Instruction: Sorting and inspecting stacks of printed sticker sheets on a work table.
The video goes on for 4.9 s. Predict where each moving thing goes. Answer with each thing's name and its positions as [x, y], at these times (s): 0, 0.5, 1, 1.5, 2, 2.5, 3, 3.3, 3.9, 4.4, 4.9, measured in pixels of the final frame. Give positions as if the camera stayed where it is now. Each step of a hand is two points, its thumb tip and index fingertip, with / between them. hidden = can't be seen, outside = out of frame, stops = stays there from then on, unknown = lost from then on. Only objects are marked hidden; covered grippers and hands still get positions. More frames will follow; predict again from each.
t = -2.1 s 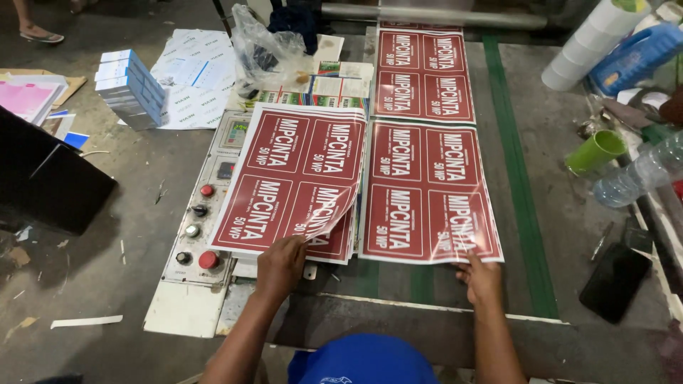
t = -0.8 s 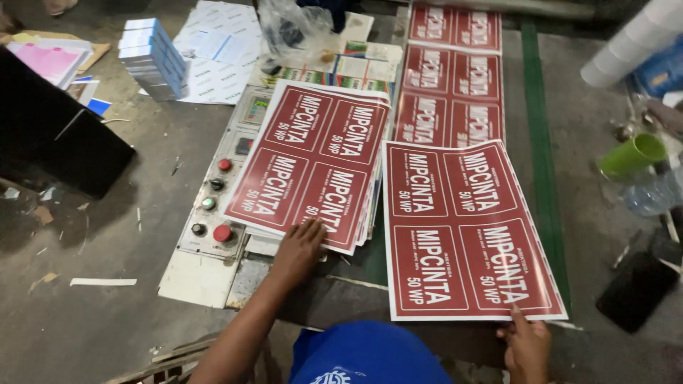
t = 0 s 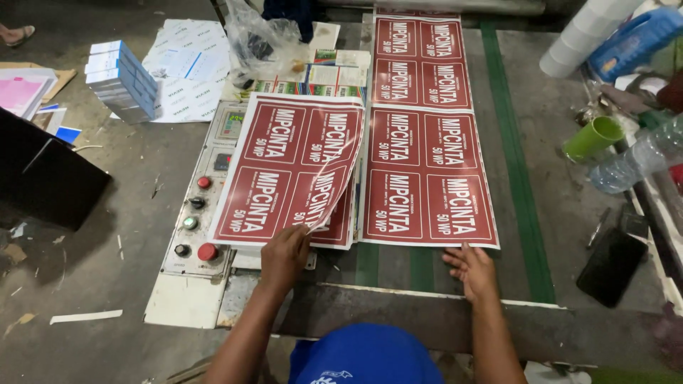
red MIPCINTA sticker sheet: [427, 176] [396, 36] [396, 36] [396, 36] [396, 36] [396, 36] [396, 36] [396, 36] hidden hidden hidden
red MIPCINTA sticker sheet: [290, 169] [330, 216] [437, 225] [428, 229] [385, 102] stops
red MIPCINTA sticker sheet: hidden [246, 186] [246, 186] [295, 182] [267, 180] [286, 233] [410, 250] [420, 265] [421, 194] [406, 37] [406, 37]
red MIPCINTA sticker sheet: hidden hidden hidden hidden [240, 171] [240, 171] [240, 171] [240, 171] [274, 174] [342, 230] [428, 239]
left hand: [309, 236]/[307, 229] [392, 287]/[390, 274] [328, 258]/[320, 233] [303, 235]/[301, 233] [277, 218]/[275, 215] [365, 303]/[363, 289] [298, 255]/[295, 226] [293, 241]/[297, 231] [289, 232]/[288, 231] [365, 288]/[366, 275] [322, 252]/[318, 230]
right hand: [466, 246]/[460, 244] [410, 278]/[404, 275] [477, 281]/[478, 269] [478, 301]/[476, 292] [469, 274]/[464, 267] [389, 278]/[386, 272] [479, 327]/[484, 317] [497, 344]/[496, 336] [464, 249]/[461, 246] [395, 283]/[389, 268] [468, 295]/[466, 292]

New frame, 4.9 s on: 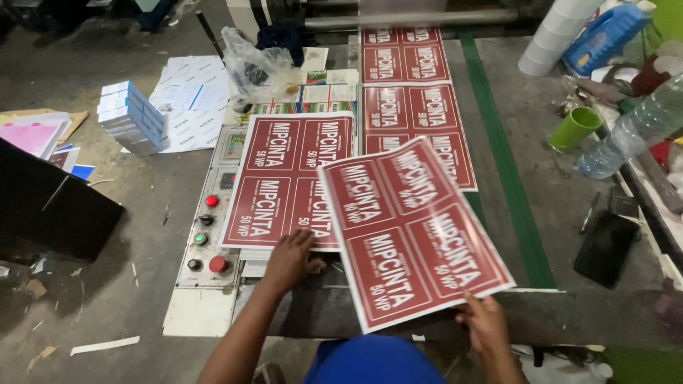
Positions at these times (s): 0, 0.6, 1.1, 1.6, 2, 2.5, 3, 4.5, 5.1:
red MIPCINTA sticker sheet: [411, 229] [425, 229] [358, 122] [358, 122] [358, 122] [358, 122] [358, 122] [358, 122] hidden
red MIPCINTA sticker sheet: [290, 179] [291, 177] [290, 204] [330, 231] [413, 243] [423, 250] [415, 209] [345, 62] [345, 62]
red MIPCINTA sticker sheet: hidden hidden hidden [270, 176] [270, 176] [281, 176] [282, 200] [420, 247] [384, 203]
left hand: [322, 259]/[317, 239] [304, 235]/[300, 231] [318, 259]/[316, 255] [375, 294]/[371, 287] [307, 254]/[304, 230] [299, 238]/[300, 239] [303, 252]/[301, 247] [298, 229]/[298, 229] [282, 232]/[282, 230]
right hand: [466, 291]/[465, 289] [481, 310]/[478, 305] [456, 269]/[450, 267] [407, 283]/[404, 280] [475, 307]/[475, 302] [485, 329]/[483, 325] [467, 268]/[465, 266] [495, 328]/[494, 324] [463, 262]/[460, 261]

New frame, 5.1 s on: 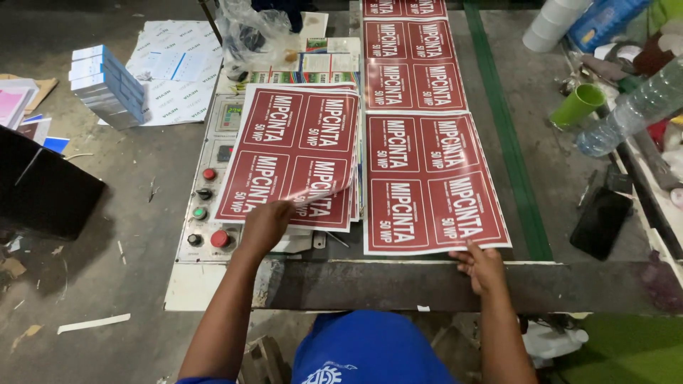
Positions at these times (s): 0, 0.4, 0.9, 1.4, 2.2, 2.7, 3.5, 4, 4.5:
red MIPCINTA sticker sheet: [429, 181] [408, 136] [408, 136] [408, 136] [408, 136] [408, 136] [408, 136] hidden hidden
red MIPCINTA sticker sheet: [293, 155] [286, 163] [341, 202] [440, 217] [422, 172] [386, 70] stops
red MIPCINTA sticker sheet: hidden [307, 182] [297, 180] [304, 168] [299, 167] [340, 206] [448, 225] [430, 196] [409, 75]
red MIPCINTA sticker sheet: hidden hidden hidden hidden hidden [286, 149] [293, 148] [294, 152] [313, 168]
left hand: [291, 209]/[291, 207] [314, 225]/[318, 212] [373, 265]/[373, 252] [314, 242]/[315, 227] [304, 219]/[303, 213] [377, 281]/[379, 262] [308, 215]/[310, 210] [294, 200]/[296, 198] [351, 242]/[353, 230]
right hand: [470, 241]/[466, 239] [446, 259]/[442, 251] [423, 266]/[419, 258] [498, 292]/[494, 287] [465, 234]/[461, 232] [399, 265]/[393, 258] [491, 298]/[490, 293] [459, 263]/[458, 261] [425, 260]/[419, 254]

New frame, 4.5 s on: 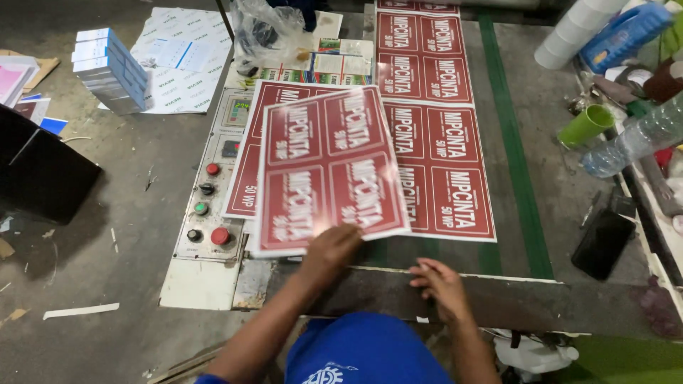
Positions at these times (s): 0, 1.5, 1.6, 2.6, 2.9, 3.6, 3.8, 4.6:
red MIPCINTA sticker sheet: [329, 171] [435, 212] [434, 203] [409, 21] stops
red MIPCINTA sticker sheet: hidden [303, 153] [304, 156] [372, 207] [427, 209] [436, 212] [432, 187] [418, 73]
red MIPCINTA sticker sheet: hidden hidden hidden [294, 163] [300, 162] [301, 157] [302, 159] [324, 170]
left hand: [357, 246]/[359, 234] [297, 200]/[295, 198] [295, 200]/[293, 197] [363, 258]/[359, 251] [326, 244]/[322, 221] [313, 211]/[306, 212] [314, 214]/[313, 211] [358, 234]/[364, 224]
right hand: [427, 266]/[420, 260] [478, 284]/[477, 277] [476, 271]/[475, 265] [430, 274]/[428, 267] [474, 289]/[471, 283] [475, 290]/[471, 288] [468, 258]/[465, 256] [410, 249]/[404, 240]

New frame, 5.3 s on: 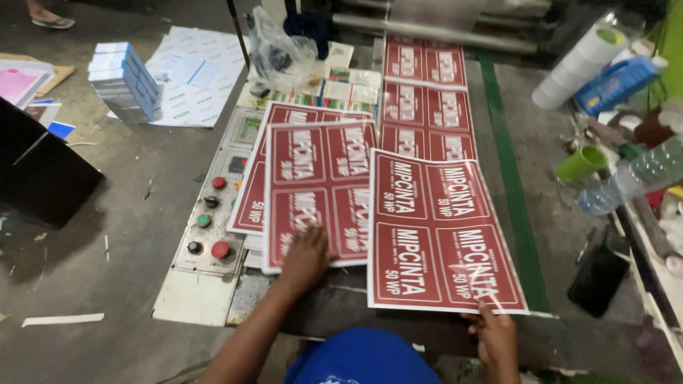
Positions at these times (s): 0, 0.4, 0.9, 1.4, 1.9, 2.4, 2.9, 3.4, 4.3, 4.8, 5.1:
red MIPCINTA sticker sheet: [440, 233] [439, 240] [432, 201] [424, 54] [424, 54] [424, 54] [424, 54] [424, 54] [424, 54] [424, 54] hidden
red MIPCINTA sticker sheet: [320, 194] [311, 182] [311, 186] [361, 214] [432, 245] [443, 254] [430, 209] [436, 102] stops
red MIPCINTA sticker sheet: hidden hidden hidden [302, 168] [302, 168] [309, 172] [307, 180] [305, 202] [397, 239] [458, 227] [453, 218]
red MIPCINTA sticker sheet: hidden hidden hidden hidden hidden hidden hidden [319, 209] [303, 193] [309, 204] [316, 221]
left hand: [337, 255]/[325, 232] [310, 264]/[311, 239] [298, 246]/[301, 235] [366, 295]/[372, 280] [320, 245]/[321, 228] [308, 229]/[314, 220] [303, 228]/[302, 229] [327, 237]/[324, 240] [343, 257]/[341, 246] [308, 276]/[307, 249] [302, 281]/[308, 268]
right hand: [480, 301]/[480, 296] [478, 312]/[478, 307] [461, 260]/[458, 260] [408, 283]/[402, 279] [475, 318]/[475, 312] [485, 330]/[484, 324] [470, 266]/[468, 267] [386, 278]/[383, 271] [449, 309]/[447, 300] [467, 292]/[464, 289] [462, 272]/[456, 271]

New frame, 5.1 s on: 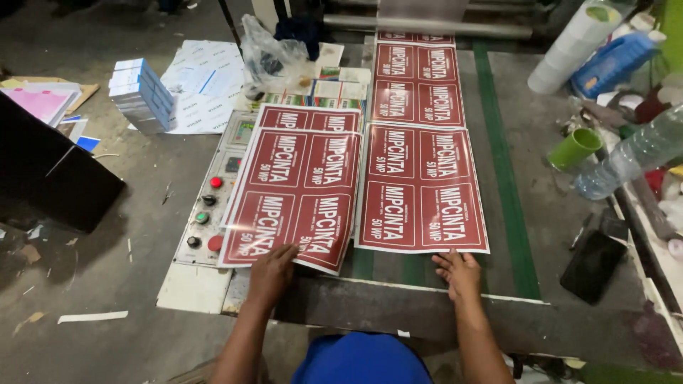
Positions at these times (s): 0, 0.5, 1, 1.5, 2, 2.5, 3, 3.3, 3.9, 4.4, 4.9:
red MIPCINTA sticker sheet: [419, 187] [357, 25] [357, 25] [357, 25] [357, 25] [357, 25] [357, 25] [357, 25] hidden hidden hidden
red MIPCINTA sticker sheet: [293, 197] [286, 201] [367, 198] [371, 177] [350, 117] stops
red MIPCINTA sticker sheet: hidden [261, 150] [261, 150] [271, 144] [265, 138] [307, 176] [392, 206] [416, 214] [394, 177] [348, 101] [348, 101]
red MIPCINTA sticker sheet: hidden hidden hidden hidden hidden [275, 149] [275, 149] [280, 152] [273, 153] [303, 177] [385, 202]
left hand: [291, 258]/[297, 246] [333, 266]/[339, 250] [321, 235]/[314, 210] [294, 207]/[293, 203] [296, 202]/[295, 197] [370, 262]/[370, 249] [318, 239]/[318, 213] [305, 215]/[305, 214] [304, 211]/[303, 208] [365, 249]/[365, 242] [325, 230]/[321, 212]
right hand: [453, 248]/[448, 247] [373, 265]/[368, 256] [461, 284]/[461, 279] [473, 290]/[474, 285] [468, 257]/[467, 255] [386, 256]/[380, 255] [465, 287]/[465, 280] [490, 301]/[489, 299] [464, 258]/[460, 258] [404, 268]/[399, 260] [452, 276]/[452, 271]

